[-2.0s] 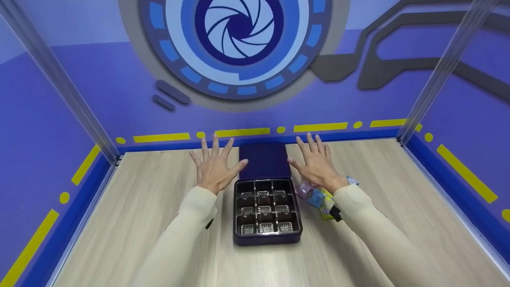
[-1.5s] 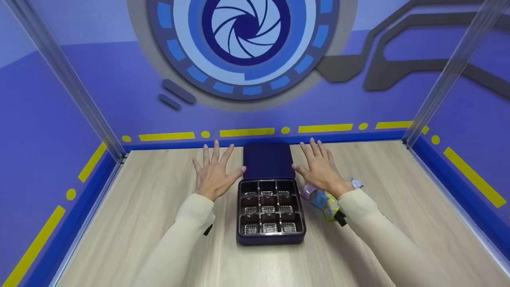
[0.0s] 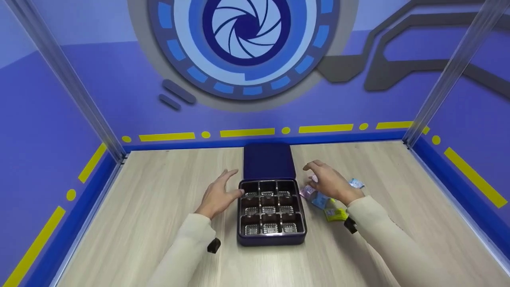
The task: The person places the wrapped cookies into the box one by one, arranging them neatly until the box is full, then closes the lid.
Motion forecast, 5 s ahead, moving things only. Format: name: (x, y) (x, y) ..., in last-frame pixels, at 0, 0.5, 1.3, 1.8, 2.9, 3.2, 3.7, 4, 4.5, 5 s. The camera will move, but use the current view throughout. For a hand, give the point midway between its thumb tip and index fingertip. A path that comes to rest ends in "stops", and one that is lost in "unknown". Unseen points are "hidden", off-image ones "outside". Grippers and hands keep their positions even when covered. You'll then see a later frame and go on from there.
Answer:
pink wrapped cookie: (307, 191) (307, 191) (307, 191) (306, 193) (306, 189) (306, 186) (307, 185) (307, 184) (308, 182) (308, 180)
left hand: (243, 183) (246, 191) (245, 198) stops
right hand: (309, 178) (309, 183) (309, 193) (309, 196) (309, 193) (307, 190) (309, 188) (309, 188) (310, 186) (310, 183)

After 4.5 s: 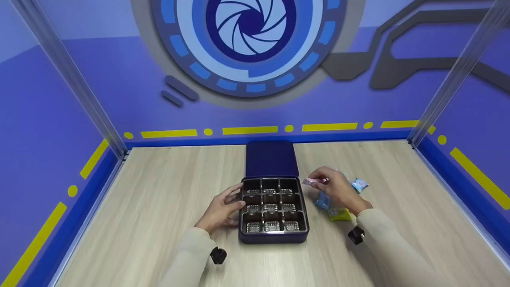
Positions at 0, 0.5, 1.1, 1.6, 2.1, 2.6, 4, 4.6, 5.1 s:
pink wrapped cookie: (312, 181) (311, 179) (302, 180) (294, 186) (286, 191) (279, 195) (262, 207) (257, 213) (255, 216)
right hand: (313, 185) (313, 182) (305, 183) (296, 189) (287, 194) (281, 199) (264, 210) (258, 216) (256, 220)

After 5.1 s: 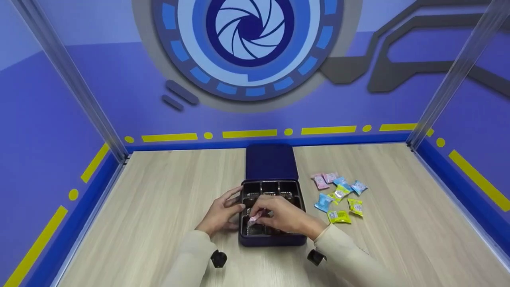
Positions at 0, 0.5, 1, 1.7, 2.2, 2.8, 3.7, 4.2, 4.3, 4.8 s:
right hand: (256, 222) (255, 225) (254, 226) (253, 228) (253, 228) (253, 227) (257, 216) (264, 209) (265, 208) (275, 201)

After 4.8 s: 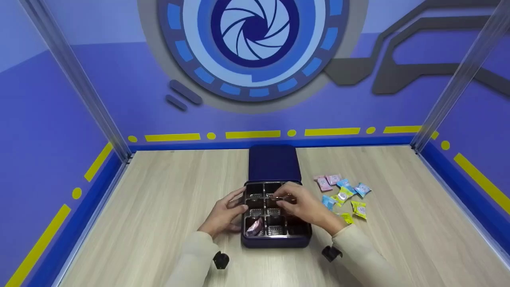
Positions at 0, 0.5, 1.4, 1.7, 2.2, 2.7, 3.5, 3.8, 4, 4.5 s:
right hand: (278, 203) (288, 196) (301, 186) (305, 184) (310, 183) (316, 183) (321, 182) (322, 184) stops

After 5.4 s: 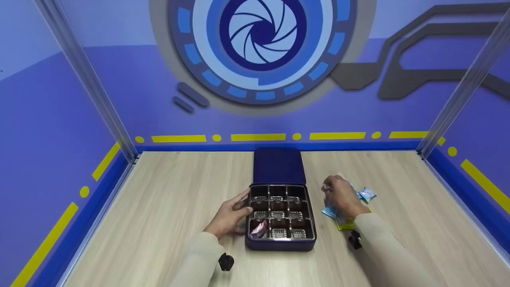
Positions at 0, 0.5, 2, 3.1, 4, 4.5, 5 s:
pink wrapped cookie: (326, 187) (326, 187) (326, 186) (323, 185) (309, 187) (303, 191) (298, 198)
right hand: (327, 190) (326, 189) (325, 188) (321, 187) (308, 190) (302, 195) (299, 201)

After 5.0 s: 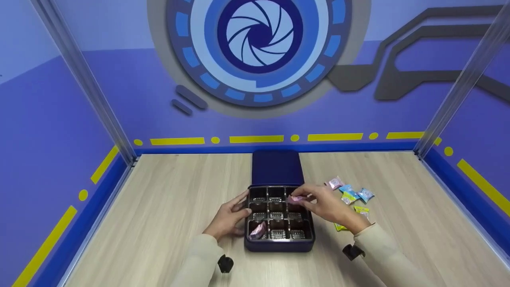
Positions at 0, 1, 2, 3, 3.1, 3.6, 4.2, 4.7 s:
pink wrapped cookie: (296, 199) (290, 210) (281, 222) (280, 229) (280, 229) (279, 231) hidden hidden
right hand: (297, 202) (291, 213) (284, 226) (280, 233) (280, 234) (279, 235) (280, 236) (281, 232)

